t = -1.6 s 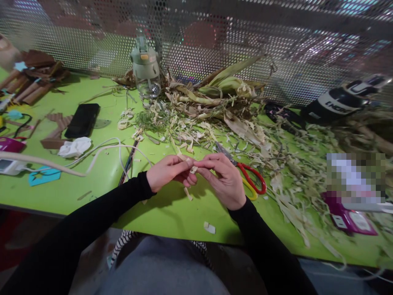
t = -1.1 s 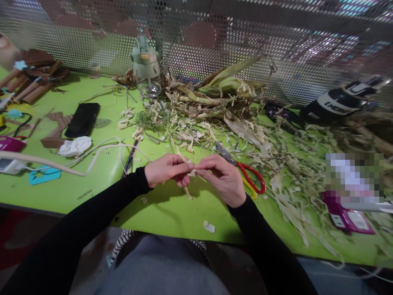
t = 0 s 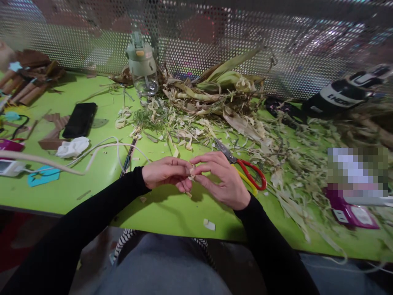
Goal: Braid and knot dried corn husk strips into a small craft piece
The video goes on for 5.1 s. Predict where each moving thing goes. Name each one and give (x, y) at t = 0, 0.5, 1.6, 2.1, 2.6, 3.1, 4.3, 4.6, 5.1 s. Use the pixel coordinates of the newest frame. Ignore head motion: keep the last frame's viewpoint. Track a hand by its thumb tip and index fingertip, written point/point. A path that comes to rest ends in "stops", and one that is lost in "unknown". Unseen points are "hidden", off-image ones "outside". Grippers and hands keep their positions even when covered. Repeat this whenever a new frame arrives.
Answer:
small knotted corn husk strip: (192, 172) (192, 167) (187, 187) (192, 197) (194, 189) (192, 187) (190, 177) stops
left hand: (196, 173)/(194, 178) (192, 169)/(194, 173) (198, 190)/(193, 196) (196, 194)/(195, 197) (193, 200)/(197, 192) (195, 192)/(198, 190) (196, 188)/(197, 184) (196, 190)/(198, 183) (199, 184)/(199, 181)
right hand: (195, 174)/(193, 175) (196, 168)/(196, 165) (188, 187)/(189, 185) (195, 190)/(193, 195) (200, 184)/(195, 190) (198, 187)/(193, 192) (198, 180)/(192, 184) (198, 176)/(194, 178) (197, 173)/(195, 177)

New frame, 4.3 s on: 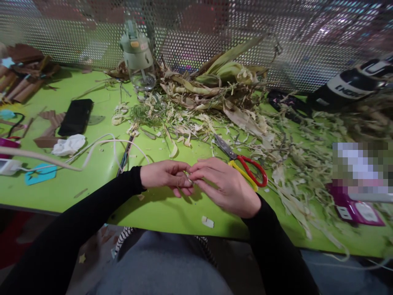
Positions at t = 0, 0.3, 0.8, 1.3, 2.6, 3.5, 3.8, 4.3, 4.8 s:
small knotted corn husk strip: (188, 175) (190, 176) (190, 174) (189, 174) (193, 166) (193, 169) (197, 168) stops
left hand: (194, 186)/(195, 182) (194, 188)/(197, 180) (197, 181)/(197, 178) (198, 181)/(196, 180) (195, 172)/(199, 166) (195, 171)/(193, 167) (191, 174)/(194, 171) (195, 170)/(190, 164) (195, 170)/(193, 163)
right hand: (196, 177)/(190, 181) (196, 174)/(192, 175) (195, 170)/(193, 174) (196, 174)/(192, 177) (196, 168)/(201, 162) (194, 168)/(197, 169) (192, 171)/(197, 167) (195, 168)/(195, 163) (197, 168)/(198, 165)

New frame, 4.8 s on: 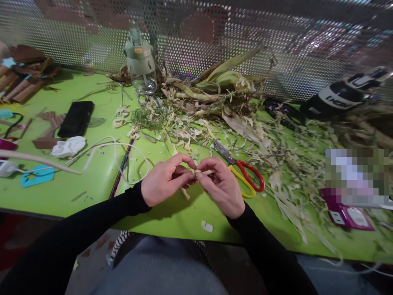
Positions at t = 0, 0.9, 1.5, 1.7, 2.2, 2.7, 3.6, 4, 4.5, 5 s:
right hand: (198, 173)/(198, 169) (198, 174)/(196, 169) (195, 177)/(196, 170) (193, 179)/(196, 171) (194, 181)/(199, 173) (193, 177)/(200, 176) (196, 178)/(200, 172) (195, 177)/(201, 174) (195, 174)/(200, 172) (198, 170)/(202, 170)

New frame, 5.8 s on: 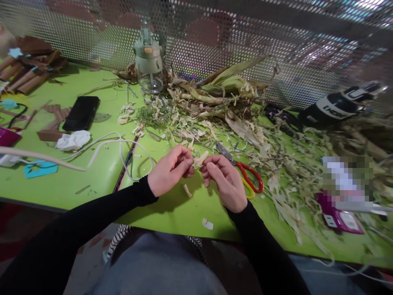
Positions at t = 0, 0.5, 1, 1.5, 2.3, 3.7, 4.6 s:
small knotted corn husk strip: (198, 161) (199, 165) (199, 165) (199, 164) (201, 166) (199, 170) (201, 170)
left hand: (193, 160)/(192, 161) (194, 162)/(191, 163) (197, 163)/(193, 164) (197, 164)/(192, 163) (200, 164)/(190, 163) (198, 164)/(190, 165) (201, 171)/(189, 181)
right hand: (206, 163)/(203, 164) (201, 169)/(202, 171) (205, 164)/(206, 169) (203, 164)/(204, 169) (206, 168)/(206, 171) (207, 174)/(209, 184) (200, 176)/(206, 186)

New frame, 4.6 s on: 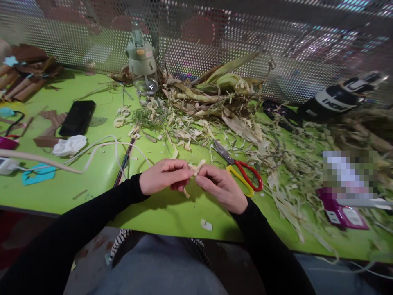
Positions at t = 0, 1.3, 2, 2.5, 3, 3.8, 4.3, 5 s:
small knotted corn husk strip: (196, 170) (194, 176) (192, 173) (193, 174) (201, 182) (193, 172) (190, 159) (190, 165)
left hand: (196, 171)/(185, 182) (199, 179)/(192, 173) (195, 167)/(190, 169) (197, 167)/(192, 167) (201, 183)/(199, 180) (190, 177)/(195, 172) (191, 161)/(189, 157) (190, 164)/(191, 159)
right hand: (195, 176)/(202, 186) (196, 170)/(197, 173) (194, 173)/(202, 183) (199, 164)/(204, 176) (198, 164)/(204, 178) (192, 176)/(202, 187) (185, 167)/(185, 169) (189, 171)/(192, 180)

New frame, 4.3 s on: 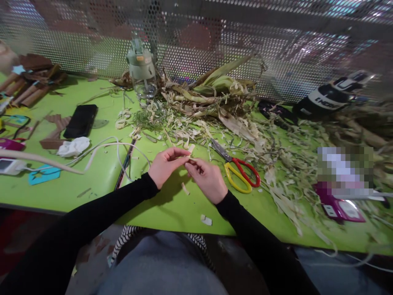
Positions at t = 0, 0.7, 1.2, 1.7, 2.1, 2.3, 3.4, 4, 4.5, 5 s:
small knotted corn husk strip: (189, 157) (189, 163) (190, 160) (189, 156) (191, 162) (192, 163) (195, 172) (190, 163) (194, 172) (198, 168)
left hand: (190, 158)/(188, 155) (189, 161)/(190, 157) (186, 164)/(195, 158) (190, 164)/(186, 166) (189, 169)/(183, 172) (190, 171)/(184, 173) (193, 174)/(188, 183) (193, 168)/(189, 176) (194, 174)/(181, 181) (196, 174)/(196, 165)
right hand: (185, 164)/(184, 167) (188, 168)/(191, 176) (189, 163)/(193, 169) (190, 164)/(190, 156) (190, 166)/(191, 163) (189, 171)/(191, 165) (187, 182)/(194, 175) (194, 163)/(191, 163) (201, 173)/(206, 184) (205, 169)/(211, 180)

